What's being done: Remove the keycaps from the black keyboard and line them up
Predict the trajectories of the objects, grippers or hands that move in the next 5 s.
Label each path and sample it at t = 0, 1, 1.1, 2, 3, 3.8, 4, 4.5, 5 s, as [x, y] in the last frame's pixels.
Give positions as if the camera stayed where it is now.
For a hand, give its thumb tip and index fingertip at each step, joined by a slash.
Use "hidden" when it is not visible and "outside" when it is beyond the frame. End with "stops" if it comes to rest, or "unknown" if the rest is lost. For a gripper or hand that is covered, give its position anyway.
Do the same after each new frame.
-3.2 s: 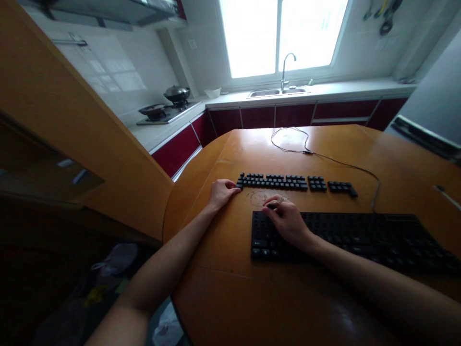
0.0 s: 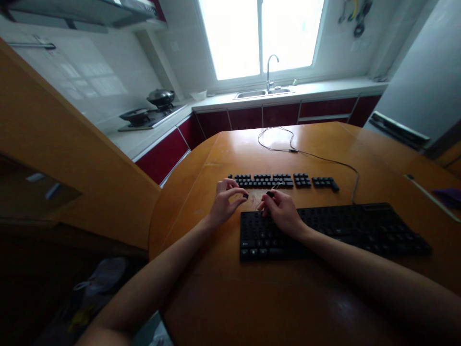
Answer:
black binder clip with wire handles: [271, 194] [270, 196] [271, 196] [273, 194] [261, 215] [267, 199] [270, 196] stops
black keycap: [246, 195] [228, 189] [228, 189] [227, 190] [233, 189] stops
black keycap: hidden hidden hidden hidden hidden [261, 210] [262, 210] [248, 193] [237, 191]
left hand: [247, 199]/[246, 195] [235, 192]/[232, 186] [234, 192]/[232, 186] [235, 190]/[231, 183] [267, 245]/[263, 233] [260, 215]/[261, 211] [259, 213]/[264, 207] [251, 197]/[249, 192] [241, 193]/[240, 187]
right hand: [262, 195]/[263, 203] [261, 196]/[262, 206] [261, 196]/[262, 207] [264, 195]/[265, 205] [258, 223]/[255, 229] [262, 203]/[263, 210] [264, 200]/[266, 208] [267, 195]/[266, 205] [265, 197]/[265, 205]

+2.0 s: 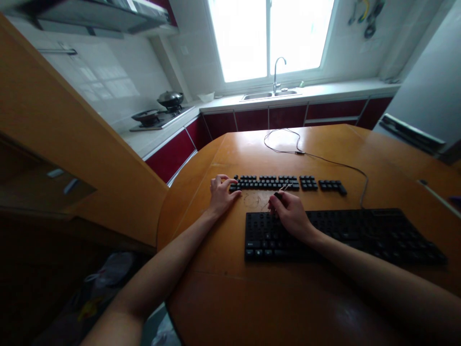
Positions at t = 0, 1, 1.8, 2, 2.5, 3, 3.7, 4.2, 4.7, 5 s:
black binder clip with wire handles: [279, 195] [267, 215] [273, 200] [276, 197] [279, 194] [278, 195] [277, 196] [282, 193] [275, 214] [274, 226]
black keycap: hidden hidden [266, 211] [268, 210] [254, 194] [243, 191] [238, 190] [243, 189] stops
left hand: [241, 191]/[237, 183] [272, 246]/[268, 234] [266, 216]/[266, 211] [264, 214]/[270, 208] [256, 197]/[255, 192] [247, 194]/[245, 187] [245, 192]/[240, 184] [245, 191]/[239, 181] [268, 219]/[270, 220] [272, 239]/[273, 235]
right hand: [270, 196]/[271, 206] [264, 223]/[260, 229] [268, 204]/[269, 211] [270, 201]/[272, 209] [272, 196]/[271, 206] [271, 197]/[270, 206] [271, 197]/[270, 207] [274, 194]/[274, 206] [273, 223]/[280, 232] [276, 238]/[277, 241]

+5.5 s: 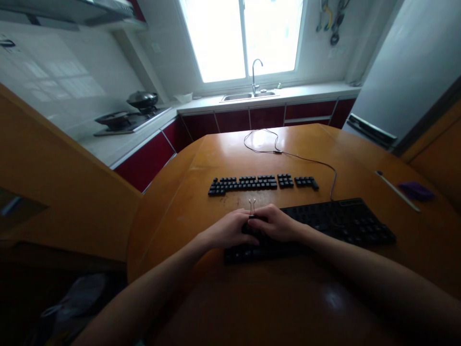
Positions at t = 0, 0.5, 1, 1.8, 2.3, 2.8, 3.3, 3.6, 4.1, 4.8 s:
black binder clip with wire handles: [251, 215] [259, 203] [265, 196] [270, 193] [271, 192] [271, 192] [271, 193] [271, 193] [266, 200] [258, 218]
black keycap: hidden [256, 222] [255, 210] [256, 210] [252, 206] [228, 193] stops
left hand: [259, 246]/[262, 232] [261, 232]/[257, 230] [256, 215]/[256, 205] [257, 214]/[257, 209] [252, 208]/[253, 204] [230, 197]/[232, 195] [229, 194]/[229, 192] [229, 194]/[227, 185] [242, 204]/[244, 198] [260, 246]/[259, 230]
right hand: [250, 223]/[251, 230] [254, 207]/[260, 217] [259, 199]/[259, 205] [262, 193]/[263, 202] [263, 192]/[265, 200] [263, 192]/[265, 201] [263, 192]/[265, 201] [264, 192]/[264, 202] [259, 203]/[263, 212] [257, 227]/[259, 231]

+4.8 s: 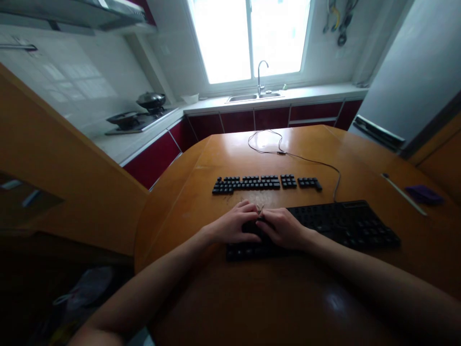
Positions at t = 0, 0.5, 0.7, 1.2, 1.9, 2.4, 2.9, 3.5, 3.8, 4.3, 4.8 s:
black binder clip with wire handles: [260, 217] [264, 206] [264, 208] [271, 200] [271, 199] [271, 198] [271, 198] [271, 199] [271, 199] [272, 198] [264, 208]
black keycap: hidden hidden hidden [261, 213] [257, 210] [238, 194] [235, 192] stops
left hand: [261, 245]/[260, 229] [266, 239]/[262, 231] [264, 231]/[262, 225] [259, 218]/[263, 214] [257, 213]/[257, 207] [241, 197]/[239, 194] [237, 195]/[237, 189] [235, 193]/[237, 188] [235, 193]/[236, 189] [234, 191]/[234, 180] [257, 216]/[262, 216]
right hand: [258, 225]/[261, 229] [260, 212]/[265, 221] [260, 212]/[267, 220] [265, 203]/[266, 210] [265, 201]/[266, 212] [265, 200]/[264, 210] [264, 201]/[264, 211] [265, 201]/[265, 211] [265, 201]/[265, 211] [266, 201]/[266, 211] [261, 215]/[267, 223]

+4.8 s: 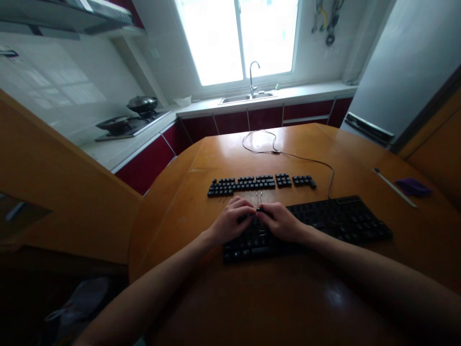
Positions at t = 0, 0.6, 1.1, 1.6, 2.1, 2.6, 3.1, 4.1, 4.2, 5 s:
black binder clip with wire handles: [259, 209] [263, 218] [266, 209] [272, 201] [271, 201] [273, 200] [273, 200] [274, 207] [270, 213] [269, 207]
black keycap: hidden hidden hidden [264, 218] [263, 219] [238, 194] [234, 193] hidden hidden [236, 193]
left hand: [254, 216]/[258, 216] [264, 241]/[269, 234] [268, 236]/[266, 233] [264, 223]/[265, 215] [263, 223]/[267, 218] [239, 196]/[239, 192] [237, 196]/[234, 191] [246, 201]/[245, 199] [255, 211]/[254, 210] [275, 235]/[270, 230]
right hand: [257, 215]/[263, 223] [264, 229]/[263, 233] [263, 216]/[265, 223] [266, 206]/[268, 212] [266, 206]/[269, 214] [265, 203]/[268, 211] [266, 203]/[267, 213] [270, 212]/[277, 220] [269, 220]/[275, 227] [267, 213]/[272, 220]

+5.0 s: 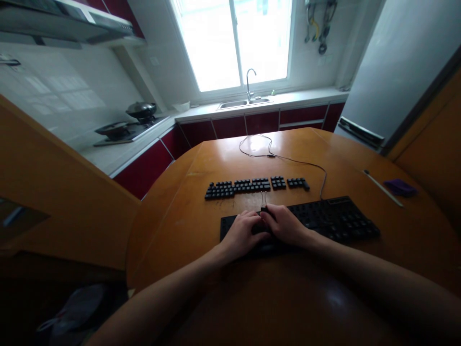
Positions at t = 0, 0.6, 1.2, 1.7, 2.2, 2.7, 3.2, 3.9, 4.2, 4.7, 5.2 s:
black binder clip with wire handles: [264, 209] [270, 204] [272, 201] [271, 202] [271, 202] [270, 202] [271, 203] [271, 203] [272, 202] [274, 205] hidden
black keycap: hidden [264, 221] [237, 196] stops
left hand: [270, 236]/[265, 231] [261, 224]/[266, 219] [240, 199]/[238, 195] [238, 201]/[234, 189] [236, 196]/[236, 192] [236, 196]/[235, 192] [237, 198]/[237, 191] [237, 196]/[234, 185] [237, 196]/[232, 184] [263, 220]/[268, 220] [275, 234]/[271, 234]
right hand: [262, 214]/[267, 222] [266, 208]/[269, 216] [266, 204]/[266, 213] [265, 206]/[266, 215] [265, 206]/[266, 215] [265, 207]/[266, 216] [264, 207]/[265, 216] [264, 207]/[266, 217] [265, 205]/[267, 216] [271, 210]/[274, 214] [273, 230]/[272, 235]

